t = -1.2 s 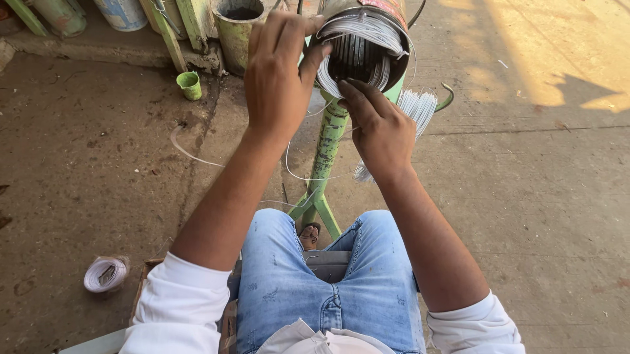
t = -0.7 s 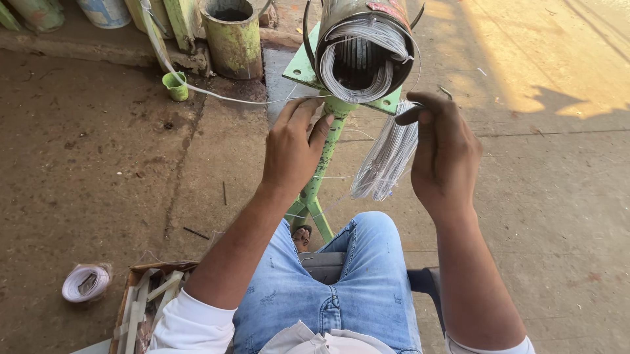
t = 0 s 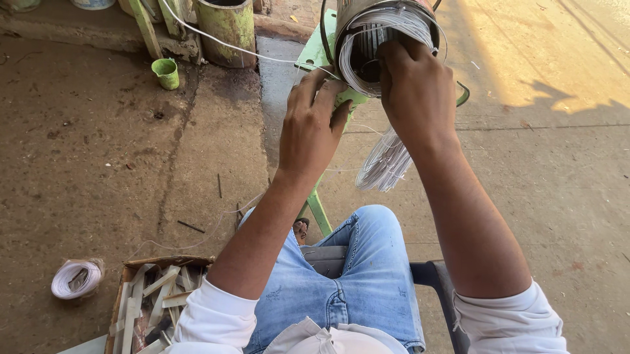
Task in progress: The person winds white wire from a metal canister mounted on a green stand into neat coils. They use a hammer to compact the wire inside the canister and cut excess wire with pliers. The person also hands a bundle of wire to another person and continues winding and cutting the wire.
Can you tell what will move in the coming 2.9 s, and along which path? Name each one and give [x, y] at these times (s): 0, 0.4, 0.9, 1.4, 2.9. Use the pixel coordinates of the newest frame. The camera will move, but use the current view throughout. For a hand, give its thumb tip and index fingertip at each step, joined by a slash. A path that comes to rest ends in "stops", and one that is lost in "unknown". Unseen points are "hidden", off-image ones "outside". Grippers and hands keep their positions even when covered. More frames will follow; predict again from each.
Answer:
thin white binding strip: [258, 56] [258, 53] [265, 86] [266, 104] [257, 86]
left hand: [349, 105]/[340, 82] [351, 106]/[339, 84] [350, 106]/[348, 105] [341, 110]/[356, 101] [354, 97]/[344, 91]
right hand: [385, 63]/[384, 53] [377, 67]/[373, 61] [369, 93]/[362, 71] [330, 214]/[322, 183] [380, 82]/[377, 72]

